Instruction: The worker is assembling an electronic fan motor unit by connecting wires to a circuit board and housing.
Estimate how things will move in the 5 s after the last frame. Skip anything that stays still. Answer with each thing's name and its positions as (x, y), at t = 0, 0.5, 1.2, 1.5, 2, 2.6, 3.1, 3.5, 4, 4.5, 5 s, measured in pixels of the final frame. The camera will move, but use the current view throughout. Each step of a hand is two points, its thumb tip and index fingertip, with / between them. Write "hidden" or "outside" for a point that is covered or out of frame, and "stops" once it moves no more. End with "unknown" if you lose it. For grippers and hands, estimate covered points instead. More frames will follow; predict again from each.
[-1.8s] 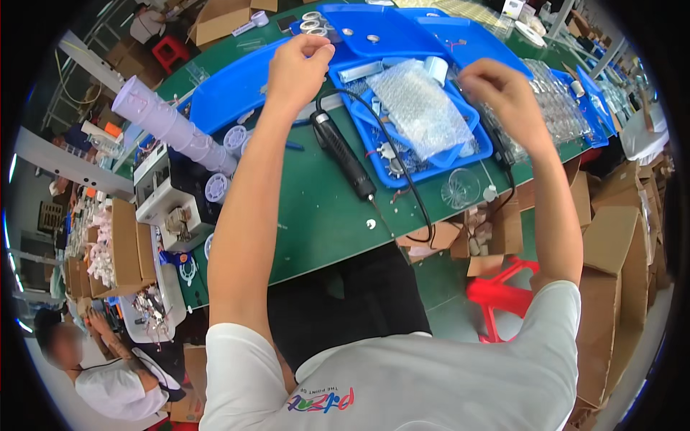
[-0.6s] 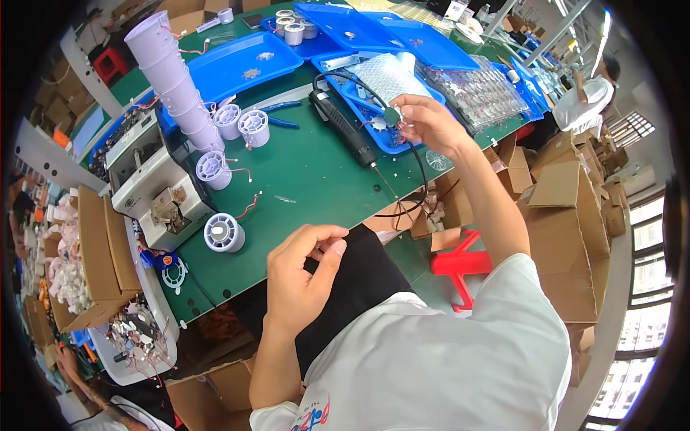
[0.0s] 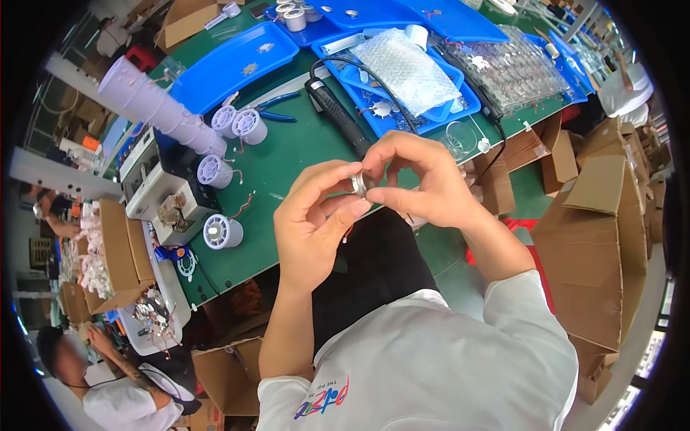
white spoked plate with wires: (357, 184) (352, 161) (332, 194) (328, 201) stops
round silver metal cap: (362, 184) (352, 159) (336, 196) (334, 200) (339, 198) (339, 197) (360, 182) (361, 176) (361, 180) (361, 184) (350, 197)
left hand: (364, 205)/(352, 159) (346, 180)/(333, 144) (348, 214)/(334, 177) (342, 219)/(326, 186) (345, 218)/(332, 182) (341, 214)/(332, 182) (322, 214)/(332, 185) (310, 208)/(325, 178) (321, 218)/(320, 181) (325, 222)/(324, 182) (336, 223)/(324, 185)
right hand: (374, 199)/(367, 172) (372, 197)/(369, 173) (348, 207)/(341, 181) (342, 219)/(335, 192) (347, 218)/(341, 188) (347, 215)/(344, 192) (366, 194)/(351, 164) (376, 177)/(349, 159) (377, 184)/(352, 163) (374, 194)/(354, 166) (360, 217)/(348, 184)

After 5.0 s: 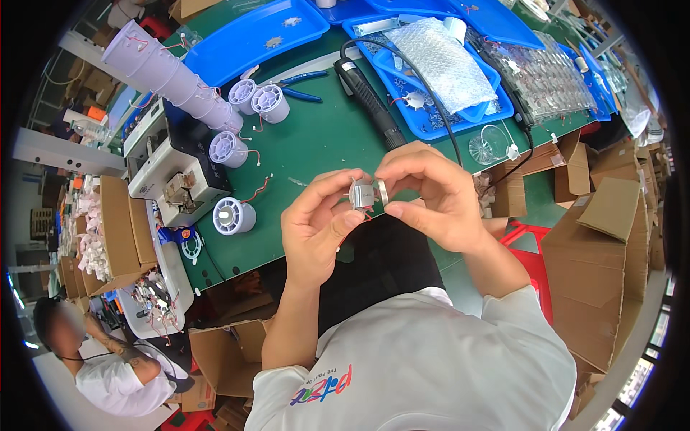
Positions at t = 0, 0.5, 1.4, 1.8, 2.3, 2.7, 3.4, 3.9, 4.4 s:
white spoked plate with wires: (361, 195) (364, 201) (378, 196) (375, 192) (377, 194) (376, 201) (435, 87) (540, 81) (529, 92)
round silver metal cap: (382, 193) (372, 201) (379, 202) (376, 197) (378, 200) (376, 206) (434, 89) (539, 82) hidden
left hand: (362, 219)/(353, 177) (372, 223)/(358, 180) (374, 216)/(370, 184) (371, 211)/(365, 190) (369, 216)/(364, 197) (370, 217)/(368, 196) (370, 213)/(370, 182) (372, 207)/(375, 179) unknown
right hand: (389, 215)/(381, 180) (381, 220)/(375, 191) (379, 202)/(382, 182) (384, 208)/(385, 192) (386, 209)/(385, 193) (389, 215)/(389, 203) (440, 95)/(442, 95) (548, 86)/(543, 82) (527, 90)/(528, 88)

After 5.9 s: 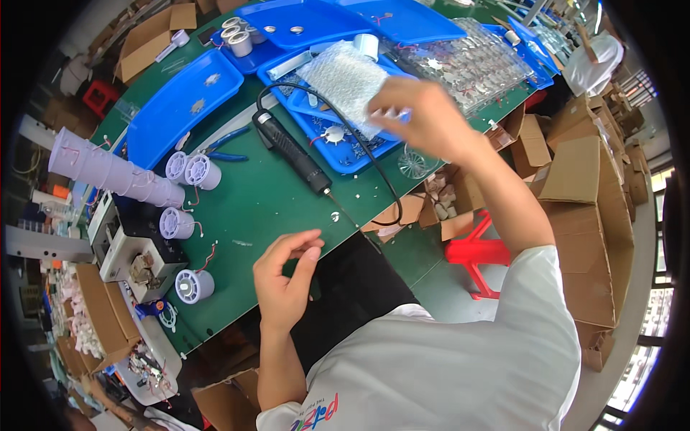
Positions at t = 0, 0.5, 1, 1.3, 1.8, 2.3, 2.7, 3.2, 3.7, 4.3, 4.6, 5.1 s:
white spoked plate with wires: (334, 134) (327, 132) (325, 194) (323, 203) (327, 214) (324, 224) (328, 230) (331, 237) (322, 227) (316, 240) (317, 240) (317, 250)
round silver metal cap: hidden (330, 132) (329, 194) (326, 203) (328, 219) (327, 230) (330, 236) (333, 243) (314, 229) (326, 240) (327, 240) (330, 233)
left hand: (314, 253)/(317, 236) (311, 256)/(311, 238) (329, 214)/(315, 190) (336, 228)/(313, 203) (333, 233)/(317, 209) (330, 244)/(315, 230) (330, 249)/(316, 237) (330, 254)/(318, 239) (322, 248)/(306, 219) (330, 262)/(310, 223) (329, 261)/(311, 224) (320, 276)/(300, 232)
right hand: (382, 122)/(379, 116) (332, 128)/(329, 123) (338, 186)/(335, 180) (341, 204)/(337, 189) (337, 225)/(330, 196) (336, 237)/(333, 225) (338, 242)/(332, 231) (341, 250)/(335, 239) (330, 245)/(325, 219) (332, 256)/(325, 230) (331, 258)/(327, 231) (343, 246)/(323, 221)

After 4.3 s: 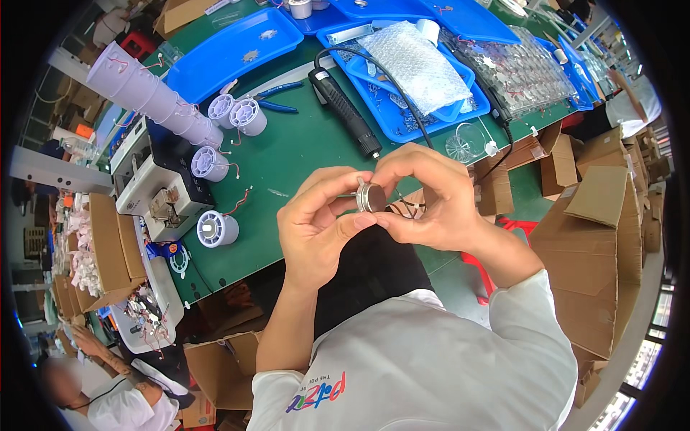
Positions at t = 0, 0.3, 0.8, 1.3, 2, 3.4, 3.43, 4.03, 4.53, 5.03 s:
white spoked plate with wires: (363, 196) (365, 197) (363, 206) (361, 203) (358, 200) (367, 193) (367, 192) (365, 201) (371, 204) (384, 200)
round silver metal cap: (374, 197) (375, 198) (383, 189) (386, 187) (371, 200) (368, 201) (368, 200) (365, 206) (373, 209) (387, 205)
left hand: (373, 221)/(362, 177) (373, 220)/(363, 178) (362, 233)/(350, 184) (366, 231)/(348, 182) (371, 224)/(350, 182) (362, 216)/(354, 187) (361, 215)/(353, 187) (362, 217)/(355, 198) (365, 218)/(358, 206) (369, 213)/(361, 208)
right hand: (376, 216)/(378, 186) (375, 217)/(379, 188) (395, 203)/(376, 177) (401, 197)/(374, 170) (378, 216)/(372, 182) (373, 210)/(377, 187) (373, 211)/(376, 190) (371, 222)/(371, 204) (377, 221)/(376, 208) (382, 215)/(381, 198)

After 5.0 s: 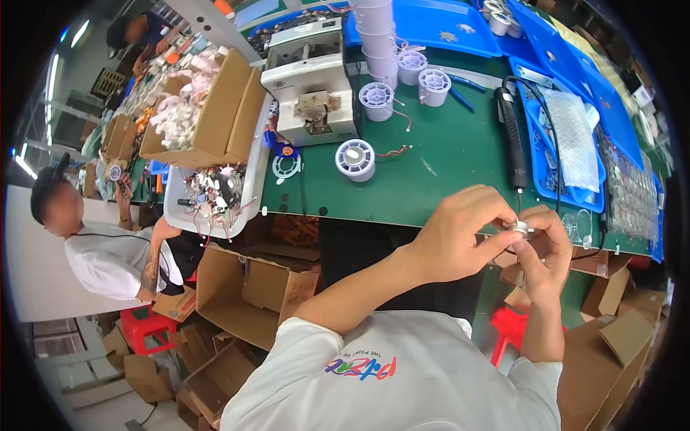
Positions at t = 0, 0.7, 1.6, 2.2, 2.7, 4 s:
white spoked plate with wires: (519, 227) (481, 218) (472, 199) (458, 192) hidden (424, 184)
round silver metal cap: (519, 233) (473, 221) (466, 203) hidden hidden hidden
left hand: (503, 230)/(504, 222) (468, 226)/(470, 213) (456, 205)/(460, 193) (448, 196)/(448, 186) (427, 184)/(421, 187) (280, 298)/(281, 288)
right hand: (507, 237)/(515, 224) (485, 232)/(490, 220) (488, 215)/(497, 191) (479, 216)/(477, 183) (492, 184)/(486, 163) (404, 186)/(383, 188)

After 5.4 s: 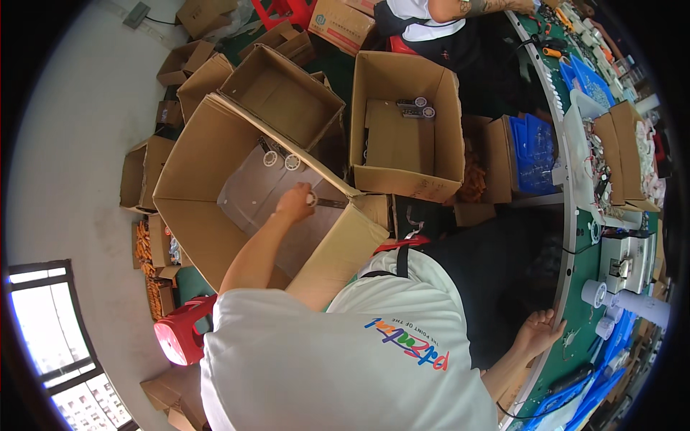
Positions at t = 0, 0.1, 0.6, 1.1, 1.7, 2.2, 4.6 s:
white handheld fan with clear handle: (321, 201) (296, 199) (387, 111) (564, 272) (567, 272) (561, 279) (561, 305)
left hand: (306, 207)/(307, 189) (282, 204)/(284, 186) (328, 111)/(372, 65) (570, 274)/(597, 267) (577, 295)/(615, 268) (570, 317)/(611, 287) (569, 329)/(599, 305)
right hand: (565, 323)/(559, 303) (564, 321)/(559, 302) (537, 319)/(532, 303) (545, 339)/(574, 330) (543, 334)/(567, 325) (545, 323)/(564, 310) (586, 419)/(589, 419)

